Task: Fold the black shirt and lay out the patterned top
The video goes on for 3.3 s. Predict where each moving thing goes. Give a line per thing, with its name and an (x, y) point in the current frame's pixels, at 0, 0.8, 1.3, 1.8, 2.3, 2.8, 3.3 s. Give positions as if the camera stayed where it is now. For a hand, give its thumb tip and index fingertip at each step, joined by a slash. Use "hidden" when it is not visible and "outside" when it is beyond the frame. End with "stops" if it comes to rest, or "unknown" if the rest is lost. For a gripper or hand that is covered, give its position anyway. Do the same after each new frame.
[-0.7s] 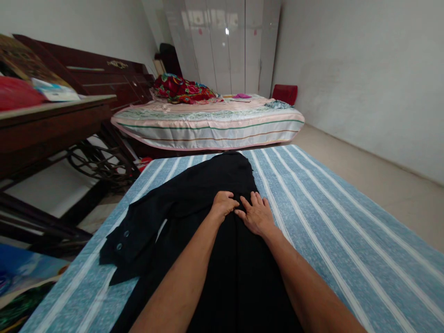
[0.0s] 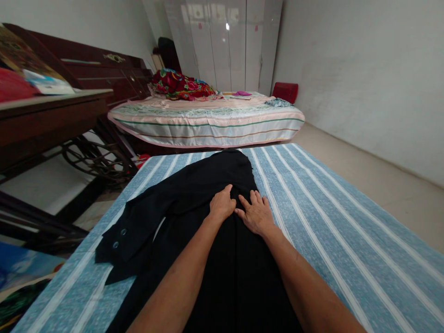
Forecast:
black long-sleeved shirt: (224, 233) (224, 233) (224, 233) (224, 233) (224, 233) (224, 233) (204, 236)
left hand: (232, 201)/(230, 186) (235, 199)/(236, 197) (236, 205)/(236, 198) (239, 209)/(237, 201) (223, 223)/(224, 216) (134, 265)/(132, 247) (62, 223)/(77, 212)
right hand: (235, 208)/(240, 196) (234, 210)/(242, 196) (236, 211)/(244, 196) (236, 243)/(241, 219) (232, 256)/(236, 228) stops

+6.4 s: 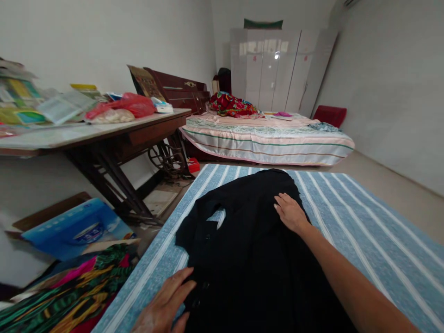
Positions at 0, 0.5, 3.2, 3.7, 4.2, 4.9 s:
black long-sleeved shirt: (257, 239) (257, 239) (262, 229) (258, 234) (260, 236) (265, 238)
left hand: (182, 311)/(197, 285) (185, 303)/(199, 293) (275, 260)/(279, 257) unknown
right hand: (276, 207)/(276, 199) (267, 212)/(272, 202) (261, 205)/(263, 197) (267, 192)/(268, 188) (272, 187)/(274, 185) outside/(293, 284)

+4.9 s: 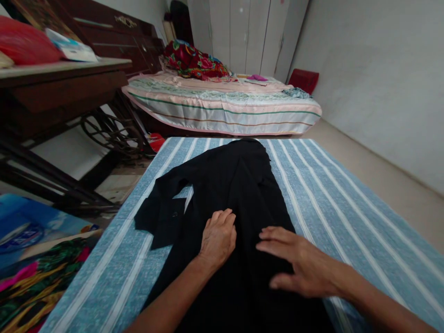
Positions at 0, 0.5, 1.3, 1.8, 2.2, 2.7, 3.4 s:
left hand: (232, 227)/(236, 217) (231, 229)/(239, 217) (262, 232)/(255, 212) (266, 238)/(256, 212) (268, 247)/(265, 221) (264, 264)/(264, 239) (263, 248)/(266, 242)
right hand: (273, 278)/(256, 245) (304, 279)/(278, 264) (296, 301)/(274, 286) (272, 281)/(268, 247) (267, 252)/(263, 224) (232, 188)/(236, 176) (234, 164)/(236, 159)

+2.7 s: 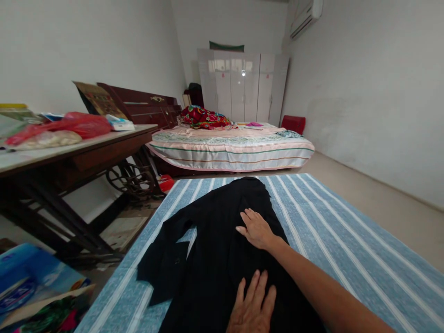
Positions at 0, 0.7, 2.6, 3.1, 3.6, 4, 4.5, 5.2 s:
black long-sleeved shirt: (234, 246) (234, 246) (231, 252) (238, 244) (247, 273) (265, 277) (268, 275) (260, 262)
left hand: (277, 326)/(275, 290) (274, 302)/(277, 293) unknown
right hand: (238, 228)/(241, 214) (239, 202)/(242, 197) (172, 304)/(148, 304) (146, 237)/(152, 232) (259, 146)/(255, 147) (298, 177)/(296, 174) (304, 159)/(301, 156) (304, 202)/(307, 197)

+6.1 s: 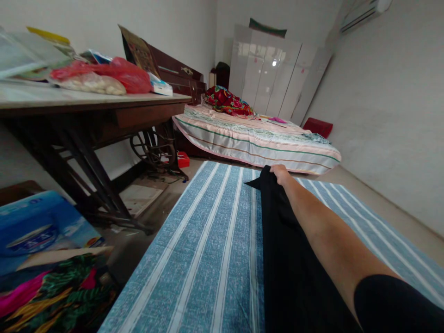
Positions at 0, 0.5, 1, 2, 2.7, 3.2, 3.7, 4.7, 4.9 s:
black long-sleeved shirt: (291, 242) (287, 247) (283, 240) (285, 234) (279, 237) (279, 240) (266, 246) (289, 240) (290, 240)
right hand: (264, 163)/(265, 163) (262, 175)/(264, 173) (316, 214)/(317, 213) (344, 212)/(350, 220) (335, 225)/(330, 225) (340, 243)/(338, 243) unknown

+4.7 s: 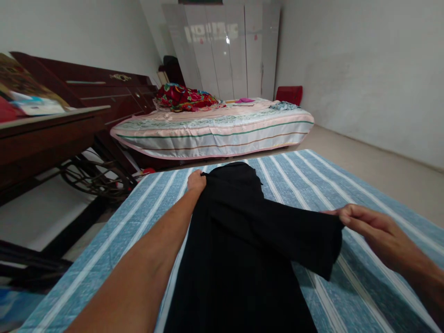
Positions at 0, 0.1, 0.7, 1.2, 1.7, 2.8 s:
black long-sleeved shirt: (239, 250) (239, 250) (239, 249) (239, 248) (241, 256) (248, 325)
left hand: (203, 178)/(204, 175) (203, 178)/(204, 175) (204, 177)/(204, 175) (206, 177)/(204, 175) (201, 202)/(196, 196) outside
right hand: (342, 215)/(343, 226) (343, 217)/(344, 225) (335, 234)/(342, 242) (339, 237)/(345, 242) (338, 235)/(343, 238) unknown

